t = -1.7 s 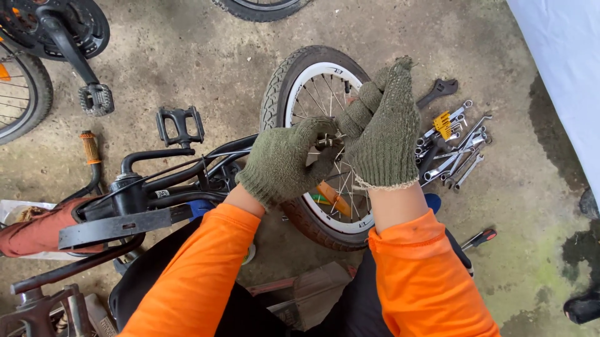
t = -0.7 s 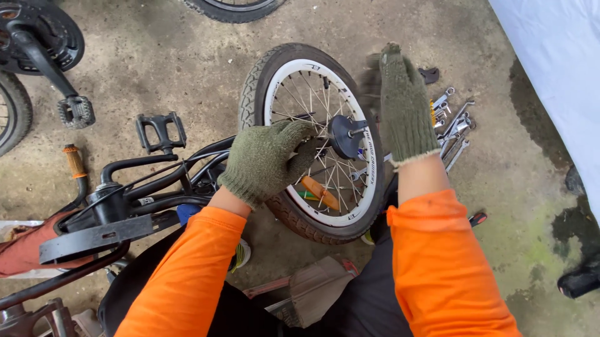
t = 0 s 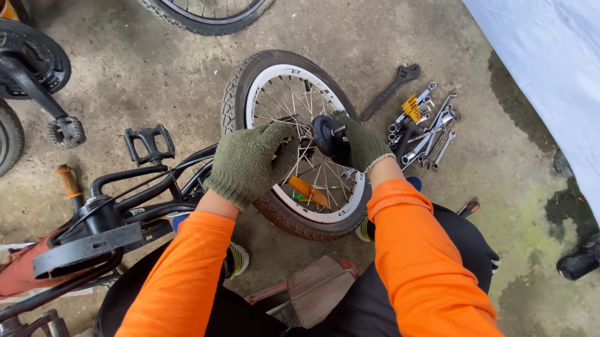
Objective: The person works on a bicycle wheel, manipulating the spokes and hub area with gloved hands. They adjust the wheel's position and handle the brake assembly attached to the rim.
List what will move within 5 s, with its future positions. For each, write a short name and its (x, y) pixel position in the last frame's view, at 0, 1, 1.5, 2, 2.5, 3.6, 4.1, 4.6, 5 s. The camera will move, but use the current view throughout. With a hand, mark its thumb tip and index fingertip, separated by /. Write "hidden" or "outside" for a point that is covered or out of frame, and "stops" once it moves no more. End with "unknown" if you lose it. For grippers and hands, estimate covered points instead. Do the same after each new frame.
small bicycle wheel with white rim and black hub brake: (300, 145) (303, 144) (330, 128) (339, 153) (342, 159) (327, 160) (328, 156) (343, 158) (325, 145)
brake cable with metal end fittings: (293, 142) (300, 135) (300, 139) (298, 133) (296, 145) (282, 147) (285, 142) (272, 132) (203, 114)
left hand: (294, 146)/(291, 133) (299, 141)/(296, 127) (301, 150)/(298, 134) (299, 137)/(292, 133) (296, 143)/(299, 136) (291, 156)/(287, 140) (289, 150)/(285, 134) (282, 139)/(282, 122) (226, 123)/(220, 96)
right hand: (349, 124)/(333, 123) (336, 115)/(327, 122) (364, 112)/(350, 99) (354, 129)/(358, 120) (353, 149)/(356, 133) (336, 164)/(332, 136) (343, 157)/(340, 131) (366, 177)/(351, 141) (342, 144)/(346, 117)

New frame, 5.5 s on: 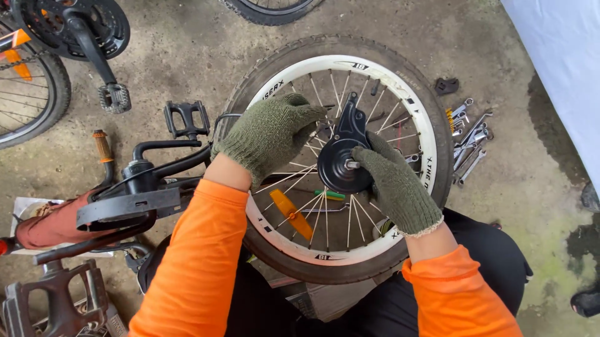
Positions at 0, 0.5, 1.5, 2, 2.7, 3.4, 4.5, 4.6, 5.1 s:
brake cable with metal end fittings: (322, 124) (315, 123) (314, 132) (313, 132) (311, 135) (313, 138) stops
left hand: (311, 123)/(323, 112) (312, 124)/(321, 113) (307, 130)/(312, 126) (307, 132)/(317, 111) (310, 142)/(319, 109) (303, 136)/(322, 99) (307, 133)/(317, 100) (307, 132)/(317, 99) (312, 133)/(315, 85)
right hand: (345, 148)/(355, 132) (346, 157)/(358, 137) (336, 138)/(349, 126) (335, 140)/(346, 128) (335, 140)/(346, 127) (332, 139)/(344, 128) (330, 140)/(344, 115) (327, 136)/(341, 109) (344, 128)/(328, 97)

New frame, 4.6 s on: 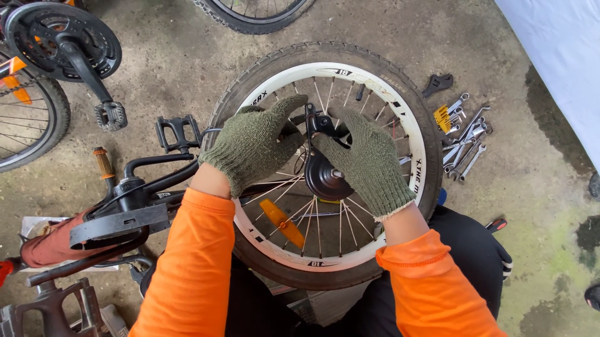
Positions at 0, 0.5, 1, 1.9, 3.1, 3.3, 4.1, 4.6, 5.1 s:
left hand: (294, 137)/(303, 103) (299, 138)/(300, 89) (292, 145)/(307, 92) (304, 151)/(303, 99) (308, 147)/(309, 88) (309, 141)/(309, 87) (291, 138)/(304, 96) (304, 139)/(308, 95) (288, 133)/(296, 128)
right hand: (315, 140)/(329, 111) (332, 130)/(314, 101) (335, 133)/(314, 93) (333, 137)/(313, 94) (325, 129)/(320, 97) (330, 132)/(318, 93) (309, 145)/(305, 124) (316, 144)/(315, 132) (312, 143)/(312, 132)

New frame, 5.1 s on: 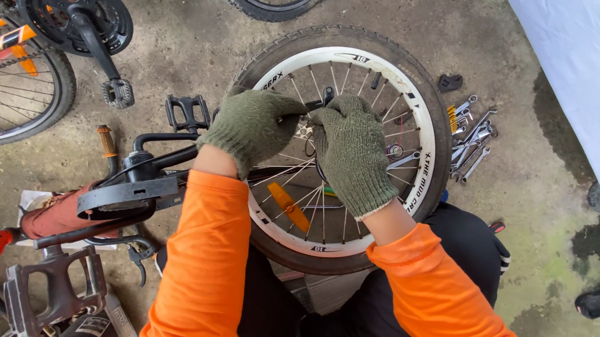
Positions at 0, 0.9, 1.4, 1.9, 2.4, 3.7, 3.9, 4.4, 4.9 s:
left hand: (294, 119)/(301, 115) (305, 128)/(302, 116) (306, 124)/(305, 117) (302, 114)/(311, 109) (310, 129)/(310, 110) (314, 125)/(315, 114) (315, 127)/(312, 116) (313, 125)/(311, 104) (301, 123)/(312, 98)
right hand: (317, 129)/(318, 118) (316, 133)/(319, 121) (316, 133)/(318, 123) (316, 131)/(319, 123) (314, 131)/(318, 121) (332, 124)/(336, 100) (323, 122)/(336, 101) (327, 122)/(335, 99) (329, 128)/(328, 102)

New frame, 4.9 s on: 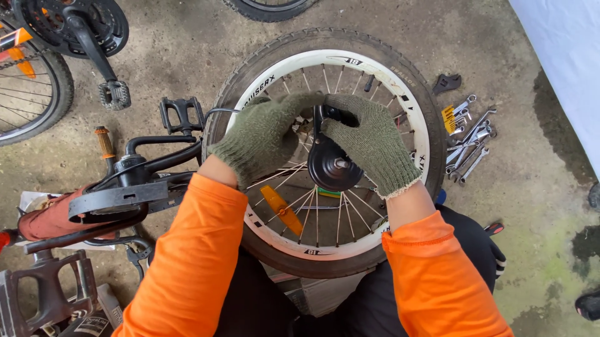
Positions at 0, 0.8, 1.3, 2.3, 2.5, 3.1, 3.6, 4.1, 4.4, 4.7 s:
left hand: (297, 124)/(308, 98) (291, 124)/(306, 95) (293, 125)/(304, 88) (293, 125)/(302, 119) (289, 125)/(300, 117) (283, 131)/(290, 131) (290, 124)/(282, 122) (294, 127)/(302, 118) (301, 126)/(299, 126) (300, 125)/(299, 123)
right hand: (326, 128)/(325, 102) (322, 127)/(320, 103) (316, 139)/(320, 102) (321, 128)/(317, 101) (314, 128)/(314, 103) (313, 129)/(308, 100) stops

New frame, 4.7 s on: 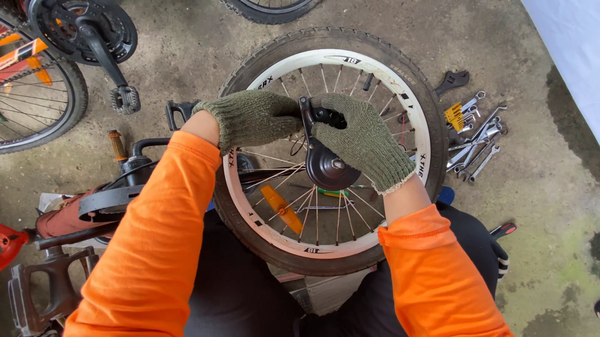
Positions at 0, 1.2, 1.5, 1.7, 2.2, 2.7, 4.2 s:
brake cable with metal end fittings: (297, 135) (289, 126) (288, 122) (294, 115) (291, 89) (288, 98) (293, 98)
left hand: (298, 124)/(299, 123) (282, 111)/(281, 116) (283, 111)/(286, 117) (283, 102)/(291, 107) (274, 87)/(287, 78) (281, 111)/(282, 92) (280, 108)/(281, 93)
right hand: (311, 125)/(306, 100) (308, 125)/(307, 100) (309, 125)/(307, 100) (307, 122)/(310, 97) (311, 114)/(308, 98) (312, 111)/(309, 100) (316, 104)/(318, 96)

